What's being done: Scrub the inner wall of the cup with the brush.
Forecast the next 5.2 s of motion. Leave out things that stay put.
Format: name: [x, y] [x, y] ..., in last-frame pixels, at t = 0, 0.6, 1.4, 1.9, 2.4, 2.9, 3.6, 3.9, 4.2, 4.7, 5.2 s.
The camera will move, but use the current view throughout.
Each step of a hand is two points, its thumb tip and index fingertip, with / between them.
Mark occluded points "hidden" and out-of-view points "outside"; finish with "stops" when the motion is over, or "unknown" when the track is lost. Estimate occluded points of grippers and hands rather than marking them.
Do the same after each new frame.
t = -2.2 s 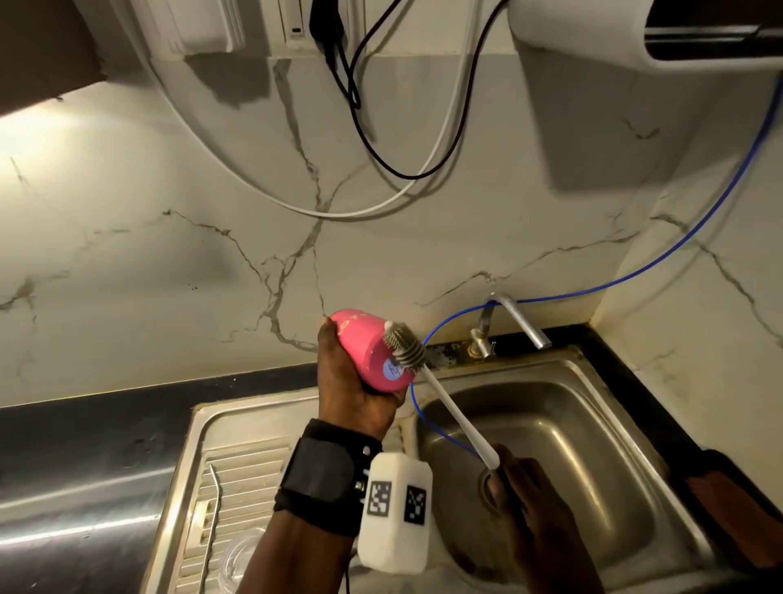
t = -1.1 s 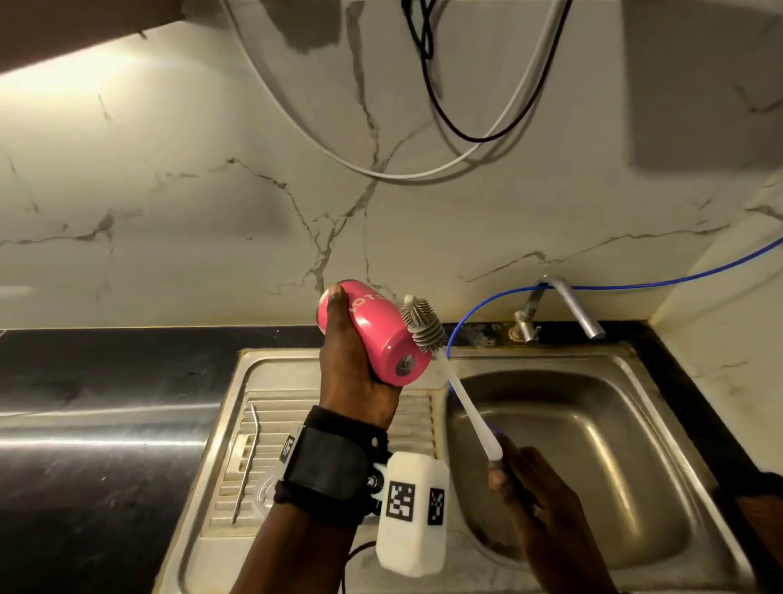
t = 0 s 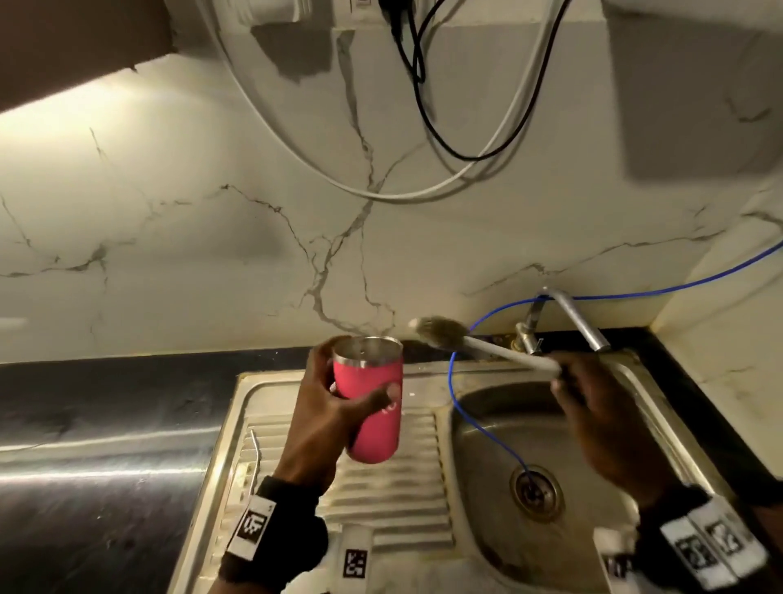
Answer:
pink steel tumbler cup: [369, 399] [394, 436] [395, 434] [401, 437] [399, 436] [390, 430] [381, 430] [384, 429] [393, 427] [388, 427] [382, 436]
white bottle brush with grey handle: [529, 360] [482, 314] [444, 304] [437, 334] [436, 341] [435, 339] [444, 318] [437, 336] [434, 349] [444, 310] [439, 308]
left hand: [398, 396]/[358, 342] [429, 463]/[395, 398] [429, 459]/[391, 399] [435, 460]/[394, 405] [435, 458]/[396, 411] [421, 452]/[384, 410] [410, 449]/[376, 411] [418, 448]/[379, 411] [424, 450]/[381, 399] [416, 449]/[378, 410] [421, 455]/[372, 407]
right hand: [554, 378]/[539, 363] [463, 336]/[503, 308] [426, 327]/[463, 281] [413, 364]/[448, 320] [417, 369]/[446, 335] [417, 370]/[449, 336] [425, 344]/[457, 313] [416, 368]/[445, 333] [418, 376]/[440, 340] [426, 344]/[454, 309] [425, 338]/[451, 302]

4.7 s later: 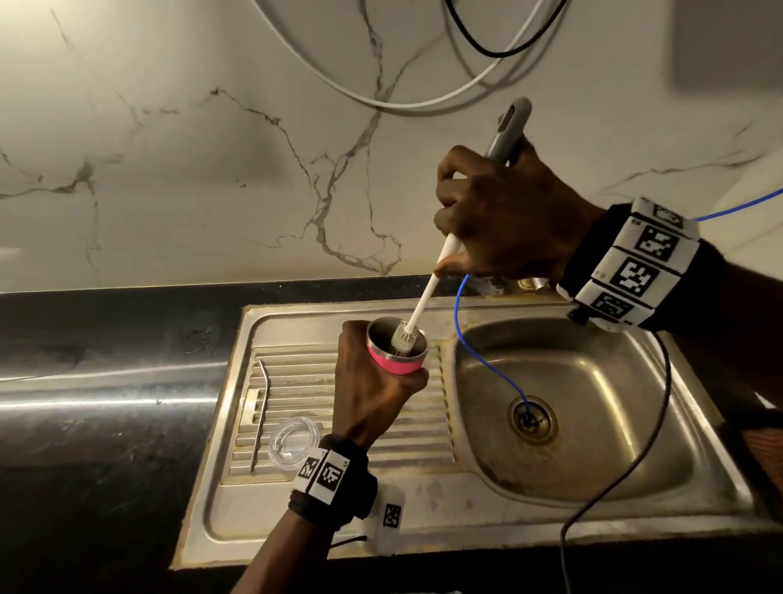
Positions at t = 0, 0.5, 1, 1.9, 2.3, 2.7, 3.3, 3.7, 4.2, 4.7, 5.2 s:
white bottle brush with grey handle: [459, 229] [454, 227] [448, 254] [445, 264] [451, 244] [445, 271] [445, 269] [448, 252] [445, 255] [441, 264] [436, 281]
left hand: [424, 372]/[387, 334] [428, 378]/[379, 333] [428, 379]/[396, 333] [427, 376]/[375, 329] [422, 370]/[370, 326] [429, 375]/[376, 317] [425, 378]/[375, 334] [416, 374]/[372, 333] [415, 376]/[365, 321] [416, 373]/[375, 329] [421, 372]/[376, 327]
right hand: [439, 265]/[470, 228] [438, 258]/[467, 220] [430, 283]/[455, 245] [429, 293]/[449, 257] [435, 278]/[459, 240] [430, 300]/[445, 263] [429, 301]/[449, 264] [430, 288]/[452, 248] [430, 289]/[450, 253] [426, 295]/[445, 258] [426, 313]/[441, 275]

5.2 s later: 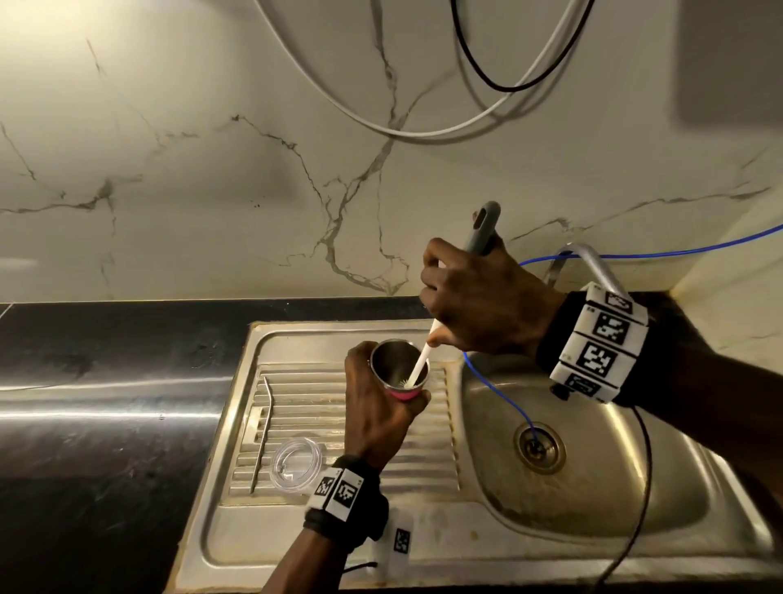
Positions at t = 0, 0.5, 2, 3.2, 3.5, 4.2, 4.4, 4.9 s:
pink steel tumbler cup: [400, 371] [401, 365] [400, 371] [413, 370] [409, 381] [419, 382] [420, 380] [424, 387]
white bottle brush with grey handle: [445, 305] [443, 297] [450, 290] [436, 326] [441, 294] [439, 299] [442, 294] [447, 284]
left hand: [428, 395]/[384, 348] [427, 388]/[383, 343] [429, 394]/[386, 350] [439, 396]/[398, 352] [437, 402]/[396, 360] [445, 406]/[406, 360] [448, 403]/[407, 357] [450, 411]/[409, 364]
right hand: [435, 337]/[450, 299] [433, 326]/[455, 295] [438, 315]/[468, 280] [453, 312]/[463, 302] [434, 317]/[460, 291] [434, 314]/[461, 290] [427, 318]/[459, 289] [431, 308]/[464, 271]

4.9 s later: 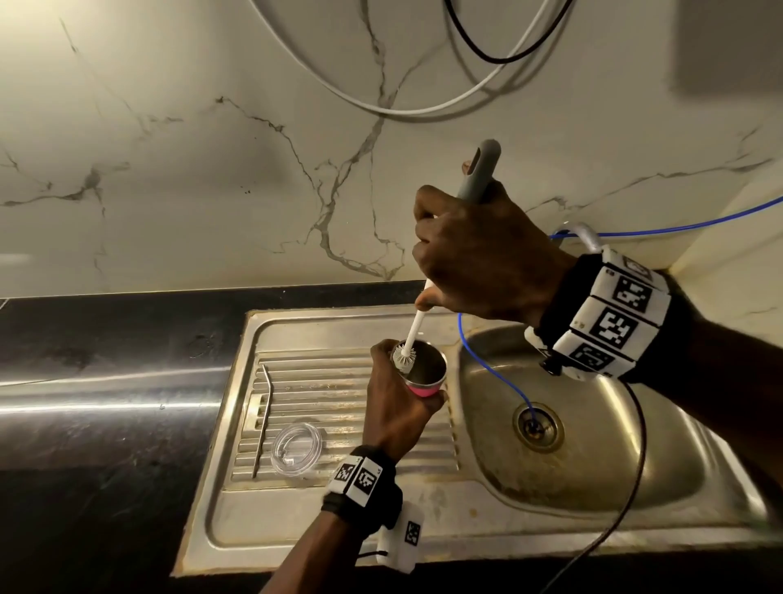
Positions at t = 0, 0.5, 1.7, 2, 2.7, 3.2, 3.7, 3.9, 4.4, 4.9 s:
pink steel tumbler cup: [421, 370] [436, 366] [418, 371] [429, 364] [413, 363] [410, 359] [400, 359] [393, 363] [414, 359] [417, 359]
white bottle brush with grey handle: [439, 265] [432, 296] [459, 258] [451, 296] [457, 286] [455, 297] [456, 288] [462, 274] [446, 301] [440, 303]
left hand: [447, 393]/[405, 347] [457, 394]/[419, 343] [444, 396]/[405, 352] [451, 393]/[412, 345] [435, 388]/[402, 345] [433, 385]/[394, 340] [425, 385]/[390, 341] [419, 388]/[380, 343] [434, 386]/[398, 341] [439, 385]/[400, 337]
right hand: [423, 289]/[457, 251] [429, 308]/[448, 292] [450, 268]/[483, 246] [448, 319]/[467, 293] [444, 310]/[468, 282] [443, 326]/[464, 295] [442, 318]/[468, 280] [443, 302]/[477, 265] [437, 317]/[459, 290] [425, 327]/[450, 292]

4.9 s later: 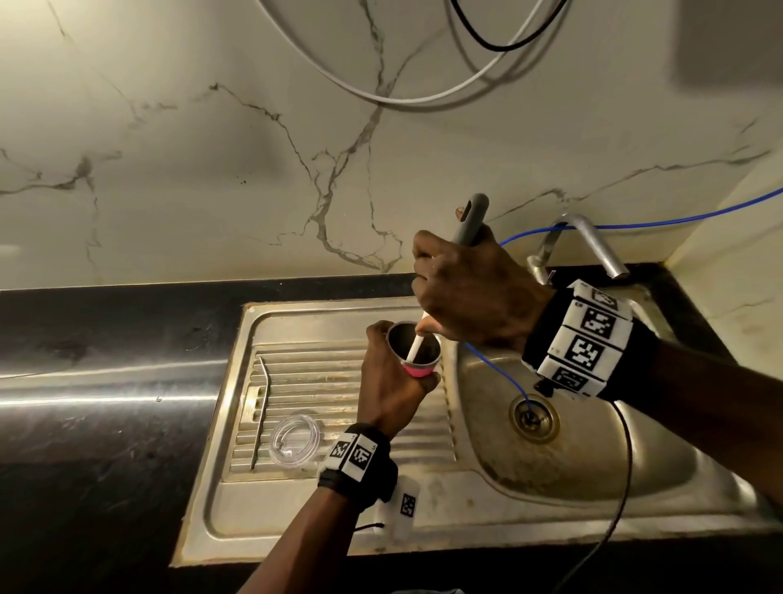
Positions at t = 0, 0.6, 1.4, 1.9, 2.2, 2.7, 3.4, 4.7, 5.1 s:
pink steel tumbler cup: [415, 350] [419, 359] [431, 368] [434, 361] [429, 361] [428, 360] [428, 353] [404, 350] [408, 340]
white bottle brush with grey handle: [439, 294] [436, 292] [451, 277] [455, 274] [475, 247] [475, 263] [465, 283] [478, 270] [466, 275]
left hand: [437, 376]/[398, 328] [443, 384]/[406, 336] [453, 394]/[417, 345] [455, 388]/[420, 338] [452, 388]/[414, 339] [451, 386]/[414, 338] [452, 381]/[411, 332] [427, 376]/[392, 333] [430, 367]/[392, 324]
right hand: [424, 318]/[449, 283] [427, 296]/[456, 287] [432, 303]/[466, 274] [435, 302]/[469, 269] [449, 274]/[489, 240] [449, 289]/[490, 257] [445, 309]/[478, 279] [454, 303]/[487, 274] [444, 303]/[481, 270]

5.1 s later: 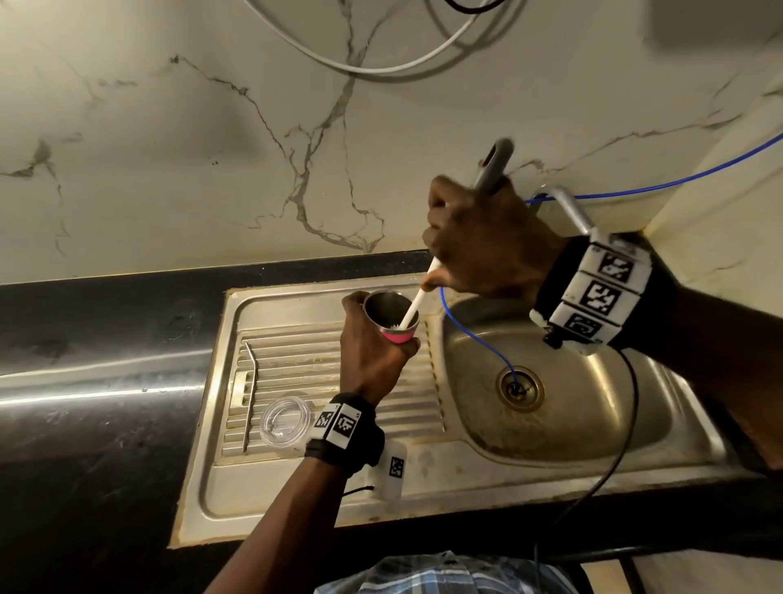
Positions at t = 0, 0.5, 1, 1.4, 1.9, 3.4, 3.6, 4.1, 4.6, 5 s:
pink steel tumbler cup: [391, 317] [400, 315] [404, 317] [404, 322] [417, 326] [406, 337] [401, 337] [389, 336] [402, 333] [403, 335]
white bottle brush with grey handle: [445, 247] [437, 256] [429, 251] [438, 223] [431, 262] [458, 250] [462, 244] [459, 243] [441, 247] [443, 243]
left hand: [415, 342]/[375, 301] [424, 338]/[381, 296] [430, 342]/[387, 297] [429, 345]/[388, 302] [439, 353]/[400, 305] [428, 365]/[393, 322] [424, 363]/[388, 320] [414, 362]/[378, 321] [428, 356]/[388, 316] [432, 357]/[389, 316]
right hand: [424, 277]/[460, 242] [418, 280]/[453, 250] [410, 272]/[443, 250] [411, 258]/[453, 219] [426, 262]/[444, 252] [435, 279]/[466, 247] [436, 276]/[470, 243] [437, 276]/[473, 245] [428, 270]/[457, 241] [418, 272]/[462, 236]

